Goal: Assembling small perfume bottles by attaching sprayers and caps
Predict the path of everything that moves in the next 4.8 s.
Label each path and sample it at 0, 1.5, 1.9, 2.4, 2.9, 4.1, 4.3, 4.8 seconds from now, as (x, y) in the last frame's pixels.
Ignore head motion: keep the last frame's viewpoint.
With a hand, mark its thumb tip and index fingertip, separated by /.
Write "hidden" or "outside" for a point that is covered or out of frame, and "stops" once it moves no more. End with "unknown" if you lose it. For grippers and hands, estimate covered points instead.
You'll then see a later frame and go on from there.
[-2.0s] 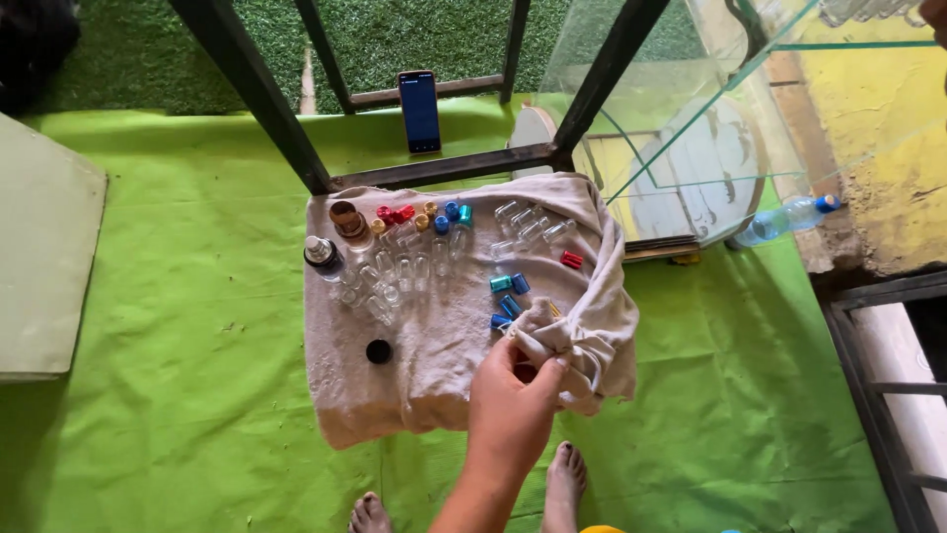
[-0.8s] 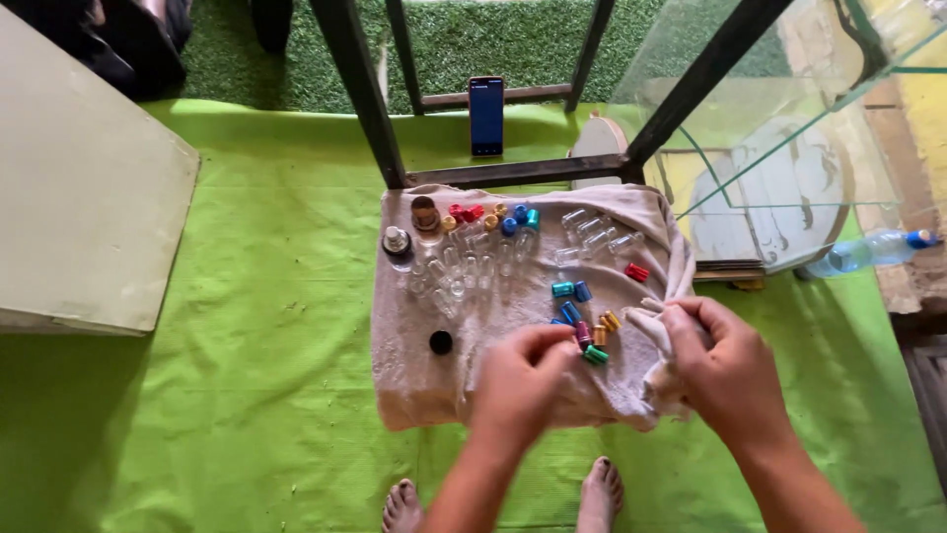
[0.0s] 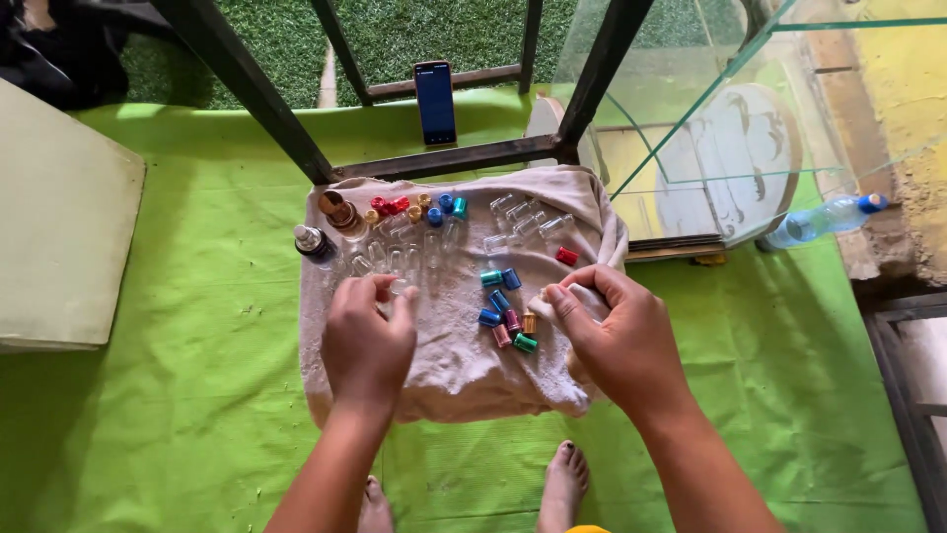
small clear glass vial: (397, 292) (485, 360) (498, 360) (478, 356) (491, 352) (482, 350) (487, 359) (485, 359)
left hand: (410, 299)/(398, 291) (511, 356)/(513, 344) (517, 339)/(527, 351) (510, 359)/(503, 327) (500, 329)/(517, 371) (513, 353)/(512, 340) (502, 335)/(528, 386) (520, 367)/(516, 339)
right hand: (554, 290)/(557, 292) (510, 342)/(506, 336) (520, 337)/(516, 335) (528, 329)/(535, 364) (523, 336)/(529, 352) (552, 314)/(561, 366) (543, 318)/(551, 370) (553, 319)/(563, 372)

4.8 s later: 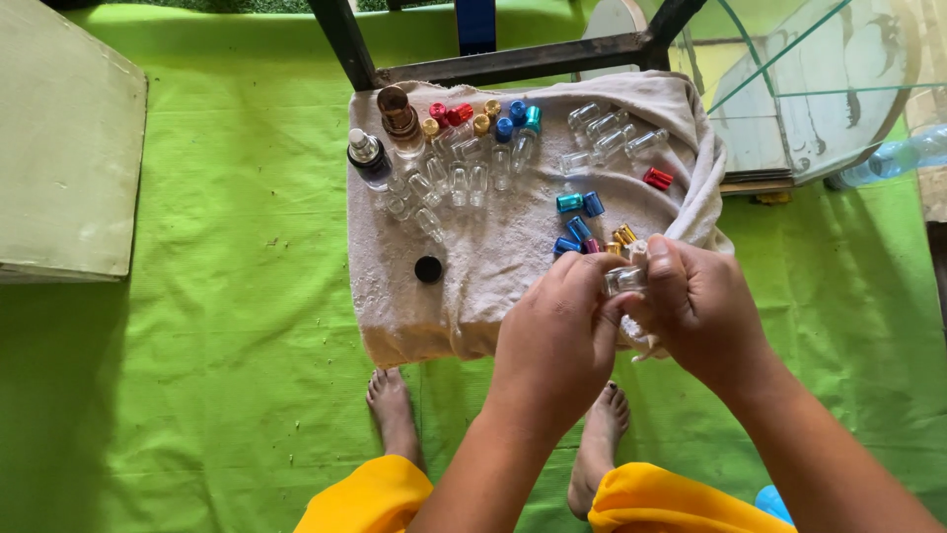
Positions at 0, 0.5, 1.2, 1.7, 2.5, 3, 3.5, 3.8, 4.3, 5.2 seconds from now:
pale pink towel: (533, 219) (530, 220) (511, 222) (513, 225) (527, 233) (533, 234) (534, 228) (535, 226) (552, 220) (546, 226)
small clear glass vial: (623, 280) (625, 276) (583, 275) (601, 266) (582, 276) (587, 270) (582, 278) (581, 270) (563, 267) (590, 284)
left hand: (635, 294)/(622, 264) (629, 291)/(620, 270) (607, 283)/(595, 255) (602, 273)/(600, 242) (594, 273)/(585, 239) (599, 282)/(578, 243) (582, 266)/(581, 251) (569, 257)/(574, 255) (534, 251)/(538, 257) (605, 293)/(594, 269)
right hand: (657, 244)/(659, 305) (652, 246)/(662, 295) (608, 270)/(608, 235) (619, 260)/(609, 247) (608, 278)/(596, 267) (621, 275)/(608, 260) (603, 281)/(597, 266) (609, 267)/(604, 260) (624, 261)/(612, 255) (622, 258)/(611, 282)

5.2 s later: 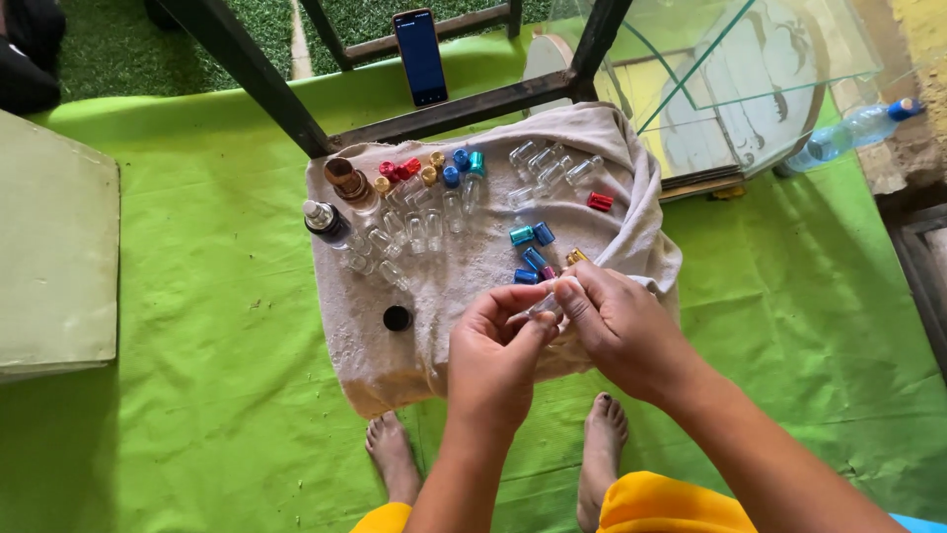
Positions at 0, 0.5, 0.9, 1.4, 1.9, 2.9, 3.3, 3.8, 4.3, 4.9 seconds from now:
small clear glass vial: (542, 308) (554, 302) (551, 298) (552, 299) (554, 297) (558, 298) (565, 307) (567, 306) (565, 301) (565, 297)
left hand: (556, 314)/(544, 292) (545, 296)/(559, 325) (559, 309)/(549, 293) (557, 295)/(563, 288) (559, 296)/(557, 291) (561, 305)/(567, 318) (551, 292)/(572, 313) (570, 319)/(579, 288) (567, 311)/(578, 287) (561, 307)/(569, 286)
right hand: (562, 281)/(559, 304) (568, 282)/(567, 297) (571, 276)/(588, 312) (577, 270)/(590, 315) (576, 265)/(590, 314) (578, 269)/(609, 313) (575, 274)/(604, 318) (586, 272)/(612, 318) (591, 268)/(616, 317) (594, 264)/(617, 311)

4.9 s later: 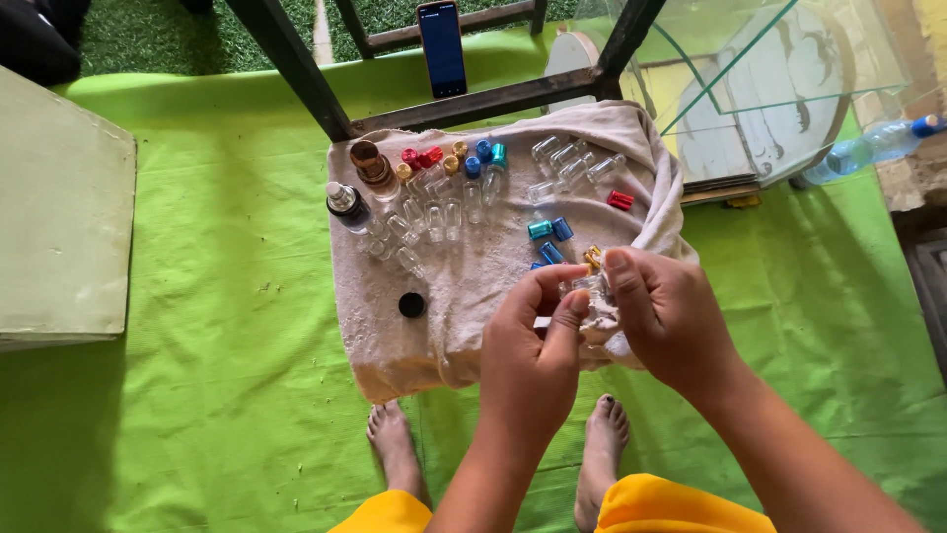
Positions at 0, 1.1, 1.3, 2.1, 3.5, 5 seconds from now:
small clear glass vial: (582, 289) (498, 333) (502, 338) (525, 348) hidden (530, 342)
gold metal cap: (583, 269) (583, 269) (583, 269) (577, 271) (549, 325) (541, 298)
left hand: (578, 299)/(586, 278) (471, 289)/(499, 292) (480, 294)/(503, 296) (528, 304)/(527, 293) (547, 319)/(547, 301) (533, 285)/(525, 289)
right hand: (612, 257)/(631, 307) (623, 293)/(598, 278) (612, 291)/(593, 256) (595, 296)/(574, 261) (554, 300)/(554, 297) (566, 308)/(555, 298)

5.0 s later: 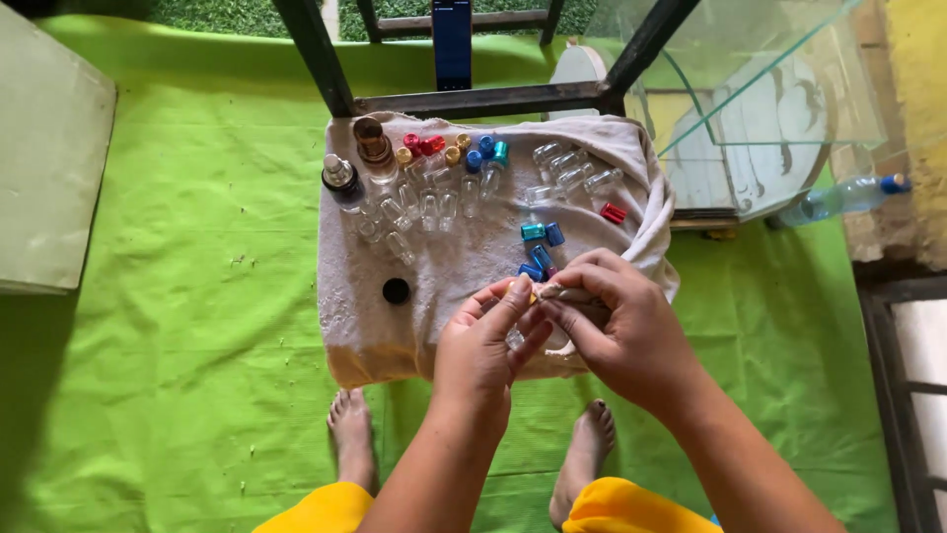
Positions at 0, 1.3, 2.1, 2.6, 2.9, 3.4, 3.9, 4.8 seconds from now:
small clear glass vial: (513, 338) (515, 355) (513, 359) (512, 354) (512, 353) (514, 352) (508, 356) (494, 318)
left hand: (524, 280)/(514, 285) (537, 295)/(528, 298) (508, 276)/(519, 314) (511, 283)/(526, 303) (522, 296)/(532, 291) (528, 300)/(529, 286) (515, 279)/(534, 300) (539, 316)/(547, 291)
right hand: (555, 306)/(545, 294) (558, 307)/(549, 299) (547, 313)/(535, 294) (549, 297)/(546, 286) (552, 305)/(543, 292) (557, 303)/(549, 299) (553, 306)/(550, 305) (565, 284)/(568, 284)

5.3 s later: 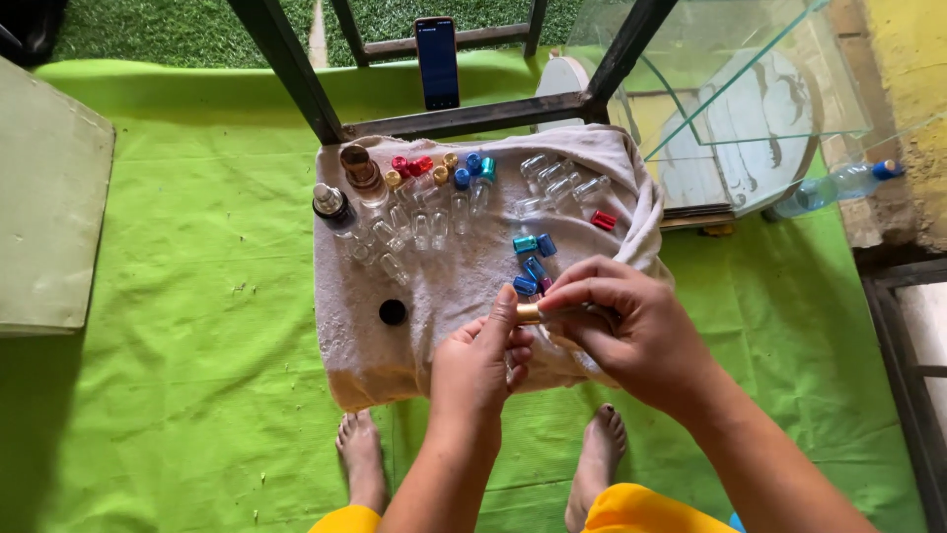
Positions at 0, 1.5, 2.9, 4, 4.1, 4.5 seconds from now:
small clear glass vial: (507, 366) (486, 334) (490, 340) (498, 332) (500, 335) (509, 344)
gold metal cap: (528, 312) (531, 288) (541, 305) (540, 284) (533, 287) (552, 288)
left hand: (510, 290)/(525, 318) (525, 298)/(511, 274) (529, 301)/(539, 302) (537, 305)/(508, 262) (524, 293)/(536, 288) (544, 309)/(532, 275)
right hand: (555, 322)/(540, 310) (558, 299)/(545, 284) (548, 324)/(552, 295) (568, 279)/(564, 284) (564, 282)/(564, 287) (569, 284)/(563, 298)

